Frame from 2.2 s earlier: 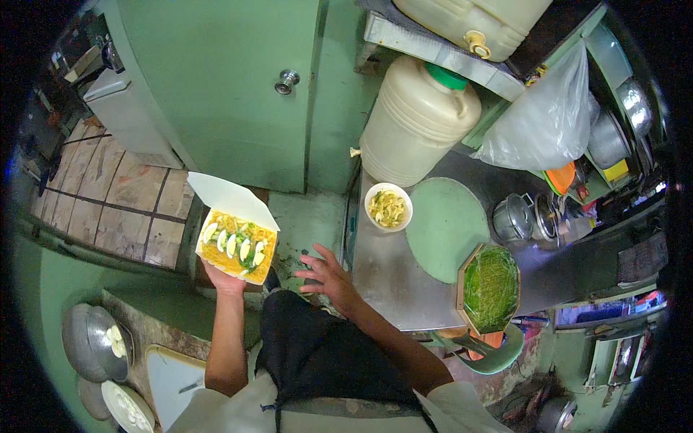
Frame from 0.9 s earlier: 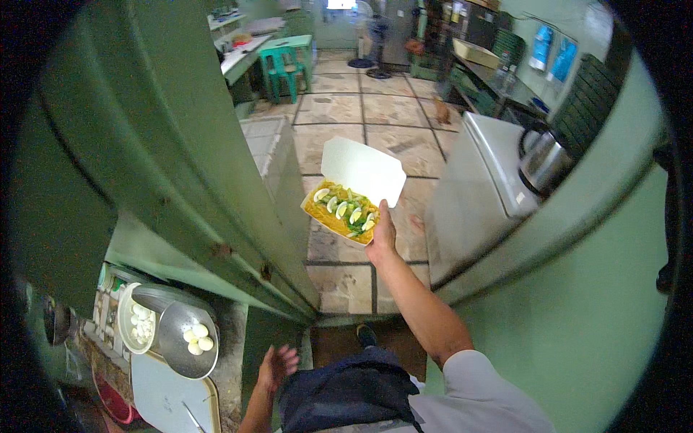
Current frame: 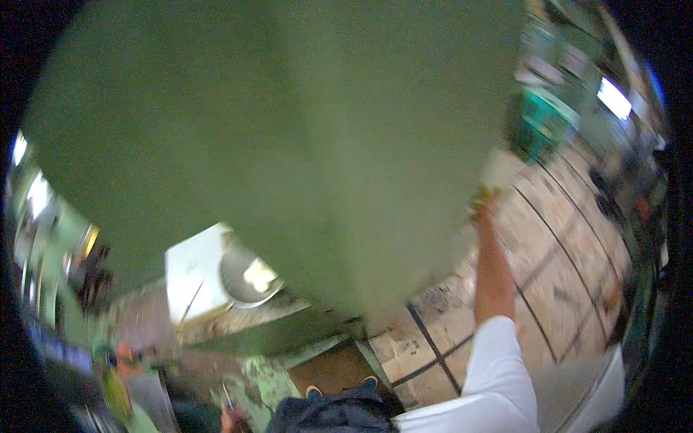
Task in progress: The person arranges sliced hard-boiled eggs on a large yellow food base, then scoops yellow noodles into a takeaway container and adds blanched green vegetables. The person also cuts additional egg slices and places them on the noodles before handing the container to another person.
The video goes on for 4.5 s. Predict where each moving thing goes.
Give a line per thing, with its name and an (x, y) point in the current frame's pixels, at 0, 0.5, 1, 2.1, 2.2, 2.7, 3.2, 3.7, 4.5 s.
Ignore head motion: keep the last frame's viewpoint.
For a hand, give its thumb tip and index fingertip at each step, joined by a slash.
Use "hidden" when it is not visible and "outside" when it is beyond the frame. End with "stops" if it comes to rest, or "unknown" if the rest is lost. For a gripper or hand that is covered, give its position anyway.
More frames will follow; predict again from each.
left hand: (217, 398)/(241, 402) (245, 394)/(261, 399) (220, 398)/(232, 397) (197, 406)/(208, 405) (201, 406)/(212, 405) (225, 396)/(235, 394) (193, 359)/(200, 354) (164, 337)/(173, 338) (137, 328)/(142, 331)
right hand: (506, 190)/(499, 187) (396, 312)/(395, 311) (252, 358)/(254, 358) (176, 319)/(182, 321) (173, 322)/(179, 323) (163, 309)/(168, 308) (168, 278)/(171, 278) (168, 274)/(169, 276) (142, 271)/(144, 272)

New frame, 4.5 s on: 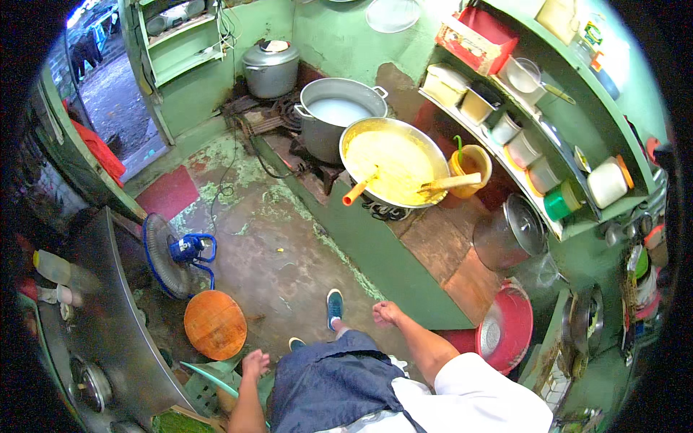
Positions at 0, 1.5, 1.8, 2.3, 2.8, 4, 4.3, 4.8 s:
octagonal tray lined with banana leaf: (182, 423) (182, 423) (182, 423) outside outside (488, 249) (491, 244) (491, 244)
metal spatula with orange handle: (360, 188) (360, 188) (360, 188) (360, 188) (360, 188) (360, 188) (360, 188) (399, 183)
left hand: (260, 352)/(261, 351) (333, 417)/(331, 411) outside outside (346, 432)/(354, 428) (437, 230)/(429, 224) (418, 230)/(410, 233) (447, 131)/(433, 148)
right hand: (372, 309)/(370, 310) (230, 302)/(231, 301) (194, 364)/(192, 362) (185, 387)/(183, 388) (232, 421)/(229, 425) (489, 299)/(491, 295) (498, 303)/(496, 302) (445, 162)/(422, 160)

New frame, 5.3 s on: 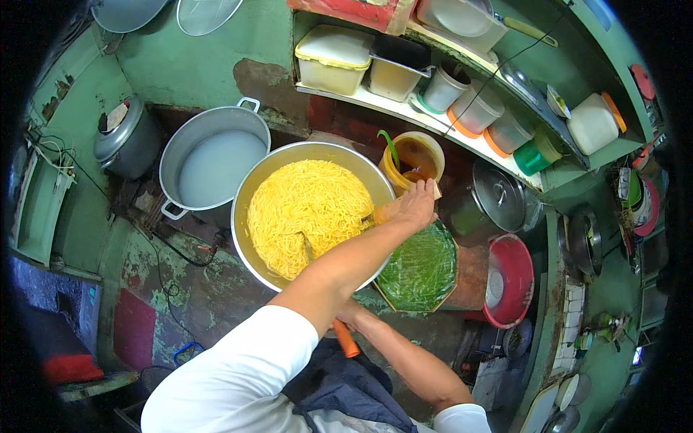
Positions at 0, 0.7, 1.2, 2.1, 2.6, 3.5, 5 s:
metal spatula with orange handle: (338, 328) (364, 263) (348, 288) (328, 287) (358, 252) (331, 322) hidden
large bamboo fork: (398, 207) (246, 144) (258, 209) (261, 203) (194, 167) (250, 203) hidden
left hand: (432, 216)/(427, 185) (259, 118)/(256, 114) (250, 189)/(251, 187) (262, 178)/(262, 179) (185, 150)/(182, 151) (247, 182)/(245, 191) (404, 337)/(397, 337)
right hand: (314, 298)/(314, 304) (394, 312)/(407, 308) (341, 284)/(340, 295) (329, 308)/(337, 310) (358, 259)/(363, 266) (319, 295)/(316, 300) (372, 388)/(367, 384)

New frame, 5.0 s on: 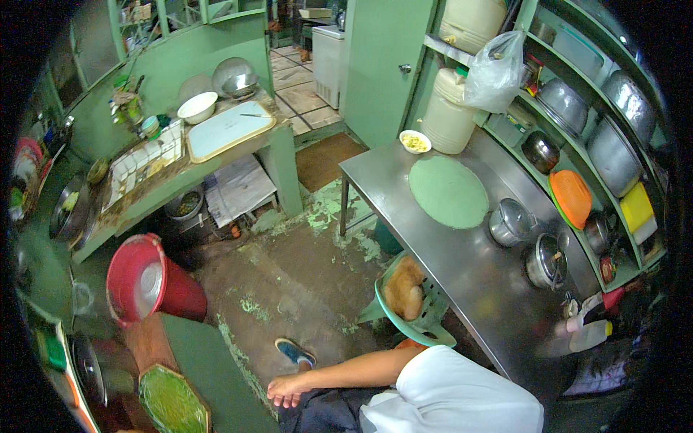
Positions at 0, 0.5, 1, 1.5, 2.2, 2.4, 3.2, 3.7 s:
white bowl of chopped vegetables: (415, 142) (415, 142) (415, 142) (412, 145) (380, 228) (376, 292) outside outside
left hand: (217, 386)/(225, 385) (235, 339)/(244, 346) (225, 264)/(230, 271) (332, 158)/(335, 166) (378, 228)/(384, 249) (381, 283)/(383, 303) outside outside
right hand: (267, 397)/(270, 398) (305, 239)/(304, 243) (412, 173)/(410, 177) (417, 167)/(420, 170) (359, 255)/(391, 249) (357, 307)/(383, 305) outside outside

